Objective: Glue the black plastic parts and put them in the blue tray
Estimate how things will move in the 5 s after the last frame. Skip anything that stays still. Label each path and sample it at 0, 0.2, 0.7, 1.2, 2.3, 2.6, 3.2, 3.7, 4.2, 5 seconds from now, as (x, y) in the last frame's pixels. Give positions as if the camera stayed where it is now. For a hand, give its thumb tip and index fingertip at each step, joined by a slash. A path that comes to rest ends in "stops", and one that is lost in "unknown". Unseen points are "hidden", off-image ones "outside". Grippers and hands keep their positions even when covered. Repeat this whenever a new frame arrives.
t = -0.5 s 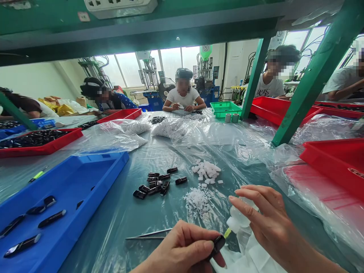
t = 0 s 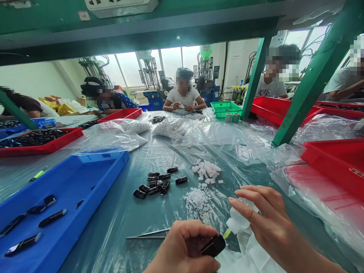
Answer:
white glue bottle with yellow nozzle: (238, 217) (238, 217) (239, 219) (239, 219) (238, 212) (238, 209) (239, 204) stops
black plastic part: (214, 246) (214, 246) (215, 248) (215, 248) (211, 238) (207, 232) (201, 221) (201, 219) (208, 231) (211, 235)
left hand: (220, 271)/(222, 246) (216, 267)/(222, 240) (216, 268)/(223, 243) (218, 267)/(223, 241) (217, 254)/(217, 235) (220, 243)/(207, 232) (213, 224)/(197, 223) (213, 225)/(203, 220) (223, 239)/(211, 236) (225, 244)/(213, 240)
right hand: (251, 204)/(231, 204) (251, 205)/(232, 204) (253, 205)/(233, 205) (252, 204)/(233, 205) (255, 205)/(231, 197) (237, 212)/(226, 199) (238, 203)/(248, 175) (225, 237)/(224, 248) (233, 234)/(230, 248) (233, 233)/(231, 249)

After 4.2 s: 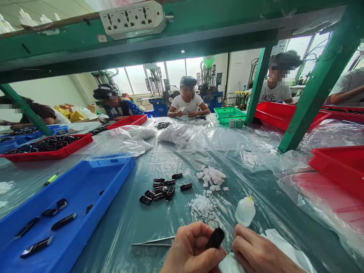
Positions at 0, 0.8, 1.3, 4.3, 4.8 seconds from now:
black plastic part: (215, 240) (218, 244) (223, 257) hidden hidden
black plastic part: (145, 200) (145, 200) (145, 200) (145, 200) (172, 218)
left hand: (231, 249)/(218, 246) (233, 254)/(220, 250) outside/(224, 263) (37, 209)/(33, 204) (159, 209)/(157, 204)
right hand: (240, 244)/(238, 260) (241, 243)/(239, 261) (236, 251)/(238, 254) unknown

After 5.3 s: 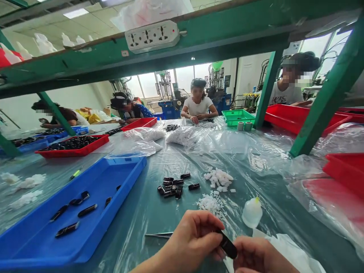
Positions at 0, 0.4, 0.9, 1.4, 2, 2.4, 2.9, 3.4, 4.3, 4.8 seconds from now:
white glue bottle with yellow nozzle: (253, 213) (253, 213) (253, 213) (253, 213) (254, 224) (254, 227) (253, 229) (254, 234) (255, 237) (256, 237)
black plastic part: (227, 245) (230, 262) (224, 247) (217, 234) (229, 256) (229, 259) (231, 262) (233, 267) (235, 270) (235, 272)
left hand: (225, 236)/(221, 229) outside (235, 268)/(228, 257) (230, 249)/(220, 242) outside/(233, 264) outside/(234, 264) outside/(236, 271) outside outside outside
right hand: (234, 267)/(232, 268) (232, 252)/(235, 266) (239, 250)/(238, 262) (249, 214)/(257, 190) (266, 219)/(241, 206) (271, 216)/(243, 208) (264, 216)/(243, 213) (263, 218)/(244, 218) (267, 221)/(247, 219) (267, 223)/(246, 220)

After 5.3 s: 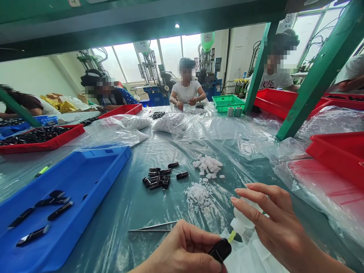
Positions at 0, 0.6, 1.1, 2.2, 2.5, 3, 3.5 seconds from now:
white glue bottle with yellow nozzle: (242, 220) (241, 219) (242, 221) (239, 210) (240, 203) stops
black plastic part: (220, 251) (218, 250) (218, 252) (211, 238) (205, 228) (200, 220) (202, 221)
left hand: (228, 272)/(235, 269) (224, 271)/(222, 248) outside/(225, 256) (222, 253)/(217, 240) (216, 238)/(204, 229) (213, 228)/(197, 222) (216, 231)/(201, 223)
right hand: (254, 205)/(235, 203) (253, 204)/(233, 204) (254, 208)/(235, 206) (255, 200)/(231, 196) (241, 201)/(230, 190) (245, 204)/(254, 180) (229, 233)/(226, 243)

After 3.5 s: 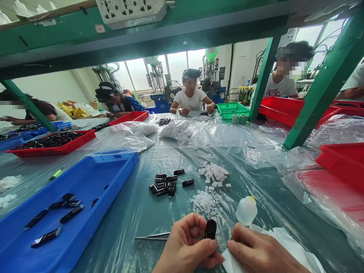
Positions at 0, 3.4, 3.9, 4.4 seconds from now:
black plastic part: (172, 190) (172, 190) (182, 202) (197, 220)
left hand: (225, 241)/(209, 233) (136, 192)/(137, 186) (172, 196)/(180, 199) (197, 222)/(201, 206)

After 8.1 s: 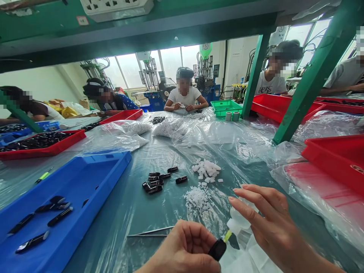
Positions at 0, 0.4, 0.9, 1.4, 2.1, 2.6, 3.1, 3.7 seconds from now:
white glue bottle with yellow nozzle: (239, 219) (239, 220) (238, 219) (238, 222) (239, 222) (239, 222) (237, 217) (238, 201)
black plastic part: (217, 250) (218, 252) (219, 251) (215, 255) (214, 255) (214, 255) (210, 246) (201, 230)
left hand: (226, 272)/(221, 256) outside/(221, 256) (221, 252)/(220, 250) outside/(217, 253) outside/(213, 257) outside/(213, 257) (218, 269)/(211, 250) (214, 242)/(202, 231)
right hand: (250, 204)/(231, 203) (250, 205)/(231, 203) (251, 204)/(230, 202) (251, 206)/(230, 205) (251, 207)/(231, 206) (251, 206)/(231, 205) (252, 204)/(230, 201) (235, 209)/(231, 188)

